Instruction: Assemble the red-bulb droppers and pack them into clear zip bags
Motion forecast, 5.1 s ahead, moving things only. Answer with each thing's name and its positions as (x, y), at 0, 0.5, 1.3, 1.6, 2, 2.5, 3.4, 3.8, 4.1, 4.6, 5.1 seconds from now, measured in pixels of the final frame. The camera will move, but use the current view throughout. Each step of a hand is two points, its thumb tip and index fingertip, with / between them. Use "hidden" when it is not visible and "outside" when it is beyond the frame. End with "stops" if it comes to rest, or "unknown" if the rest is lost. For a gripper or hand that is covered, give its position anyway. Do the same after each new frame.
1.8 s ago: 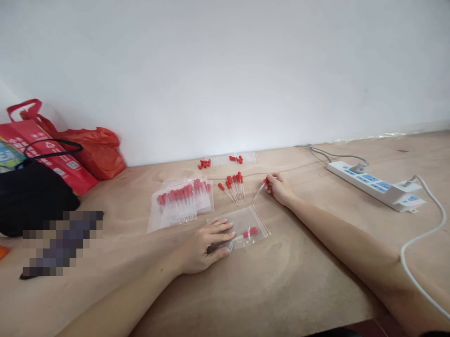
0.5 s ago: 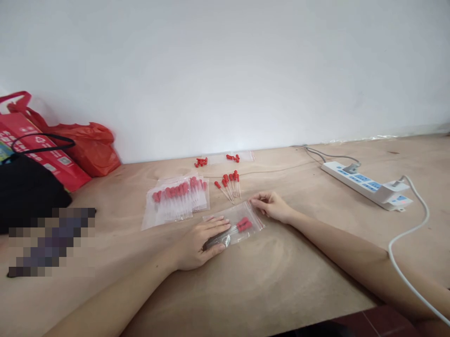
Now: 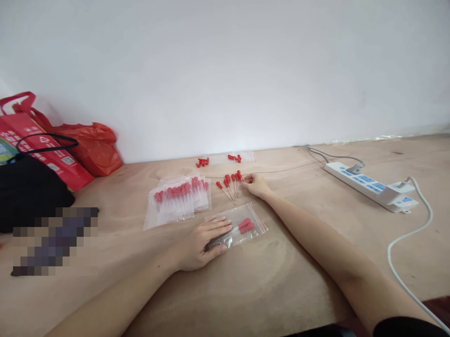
red-bulb dropper: (243, 184) (249, 183) (264, 197) (248, 212) (243, 218) (239, 221) (238, 226) stops
red-bulb dropper: hidden (248, 185) (248, 185) (248, 185) (248, 185) (248, 185) (250, 185) (271, 192) (266, 195) (248, 210) (237, 220)
right hand: (242, 185)/(244, 180) (246, 183)/(245, 183) (265, 194)/(268, 187) (255, 214)/(252, 207) (250, 208)/(252, 202) (251, 217)/(250, 211) (251, 184)/(252, 178) (267, 192)/(276, 175) (264, 193)/(272, 187) (253, 209)/(253, 201) (247, 211)/(251, 208)

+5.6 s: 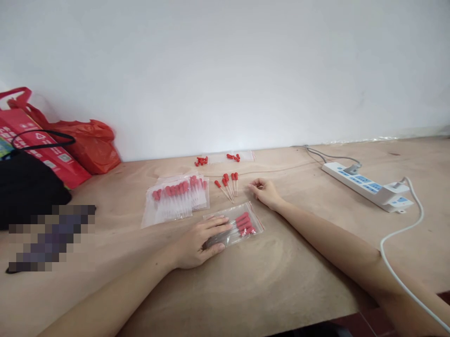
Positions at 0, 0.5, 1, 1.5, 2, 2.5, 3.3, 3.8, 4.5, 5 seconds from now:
clear zip bag: (232, 225) (232, 225) (232, 225) (232, 225) (231, 225) (230, 225) (231, 226) (202, 219) (160, 211) (160, 211)
red-bulb dropper: (236, 183) (240, 180) (263, 191) (257, 197) (242, 211) (234, 216) hidden hidden hidden hidden
right hand: (248, 185)/(250, 188) (236, 176)/(237, 176) (265, 180)/(262, 178) (265, 188)/(265, 187) (247, 213)/(248, 206) (244, 208)/(243, 208) (244, 215)/(250, 213) (245, 205)/(244, 207) stops

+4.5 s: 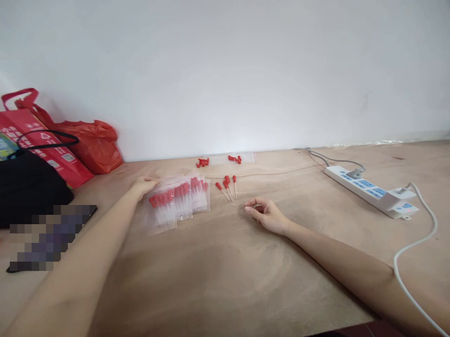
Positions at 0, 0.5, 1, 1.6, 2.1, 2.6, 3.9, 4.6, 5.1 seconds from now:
clear zip bag: hidden (153, 166) (204, 236) (225, 233) (233, 229) (232, 229) (229, 229) (233, 229) (233, 232)
red-bulb dropper: (235, 186) (235, 186) (235, 186) (245, 183) (268, 204) (269, 200) (243, 223) (239, 239) (239, 239)
left hand: (162, 179)/(156, 181) (156, 156)/(152, 155) (227, 255)/(226, 246) (239, 260)/(250, 238) (226, 243)/(233, 231) (224, 248)/(231, 227) (225, 247)/(231, 223) (225, 249)/(232, 229) (225, 251)/(232, 232)
right hand: (245, 210)/(245, 209) (245, 210)/(245, 210) (246, 197)/(246, 195) (242, 183)/(244, 177) (267, 197)/(273, 184) (269, 194)/(275, 183) (254, 222)/(257, 217) (259, 227)/(257, 229) (218, 190)/(225, 176)

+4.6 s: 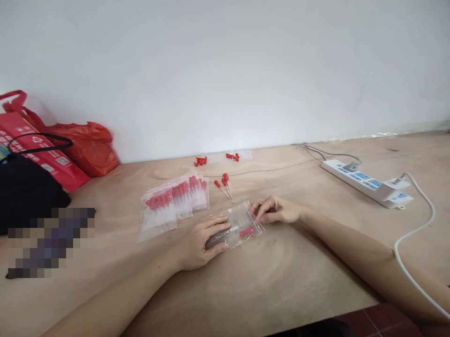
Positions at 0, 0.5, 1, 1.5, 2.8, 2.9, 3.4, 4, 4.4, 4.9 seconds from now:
red-bulb dropper: hidden hidden hidden (260, 188) (252, 212) (248, 217) (237, 229) stops
red-bulb dropper: (221, 189) (220, 188) (245, 182) (235, 204) (235, 204) (235, 204) (235, 204) (260, 184) (267, 200) (246, 213)
right hand: (259, 222)/(257, 225) (217, 188)/(224, 174) (248, 182)/(248, 180) (259, 178)/(255, 171) (259, 212)/(262, 208) (257, 217)/(259, 213) (250, 196)/(248, 194) (254, 169)/(257, 164) (273, 184)/(278, 185) (253, 211)/(256, 207)

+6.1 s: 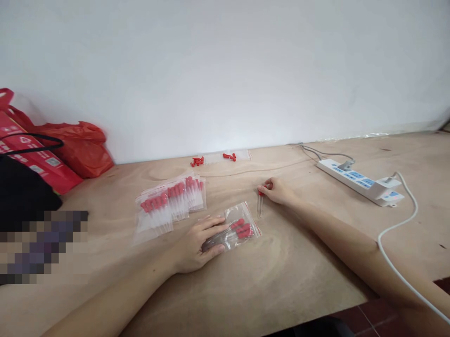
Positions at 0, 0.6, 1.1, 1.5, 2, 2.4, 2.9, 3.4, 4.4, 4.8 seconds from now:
clear zip bag: (231, 227) (231, 227) (231, 227) (230, 227) (231, 228) (231, 228) (231, 228) (229, 228) (241, 202) (236, 198)
red-bulb dropper: (262, 198) (264, 198) (245, 208) (232, 221) (232, 223) (232, 223) (232, 223) hidden hidden hidden
red-bulb dropper: (259, 199) (259, 199) (259, 199) (259, 199) (258, 200) (268, 199) (249, 203) (233, 220) hidden hidden
left hand: (222, 247)/(231, 227) (223, 247)/(231, 227) (223, 246)/(229, 218) (222, 246)/(228, 217) (223, 245)/(232, 227) (223, 246)/(231, 226) (222, 246)/(227, 217) (222, 245)/(227, 216) (228, 201)/(232, 198) (235, 217)/(230, 218)
right hand: (260, 187)/(264, 186) (268, 185)/(271, 185) (255, 198)/(258, 196) (238, 215)/(239, 217) (257, 191)/(263, 189) (264, 190)/(269, 185) (257, 192)/(264, 192) (242, 213)/(245, 209) (255, 216)/(253, 199) (242, 211)/(246, 204)

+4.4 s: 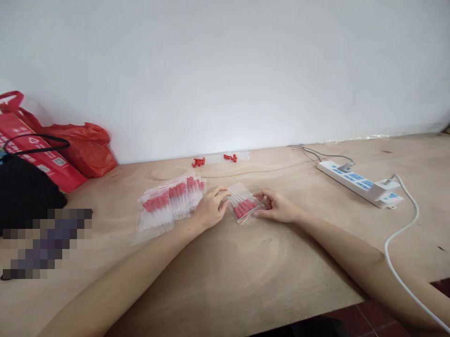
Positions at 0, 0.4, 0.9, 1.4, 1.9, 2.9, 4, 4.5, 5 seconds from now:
clear zip bag: (241, 202) (236, 198) (235, 198) (237, 197) (234, 193) stops
left hand: (229, 201)/(232, 198) (235, 217)/(230, 217) (230, 213)/(230, 217) (230, 213)/(227, 210) (224, 207)/(228, 206) (221, 208)/(223, 210) (235, 210)/(238, 208) (230, 210)/(235, 208) (229, 207)/(234, 206)
right hand: (255, 216)/(252, 199) (242, 211)/(246, 204) (239, 210)/(245, 205) (249, 208)/(248, 200) (252, 204)/(244, 202) (251, 203)/(250, 207) (241, 207)/(237, 206) stops

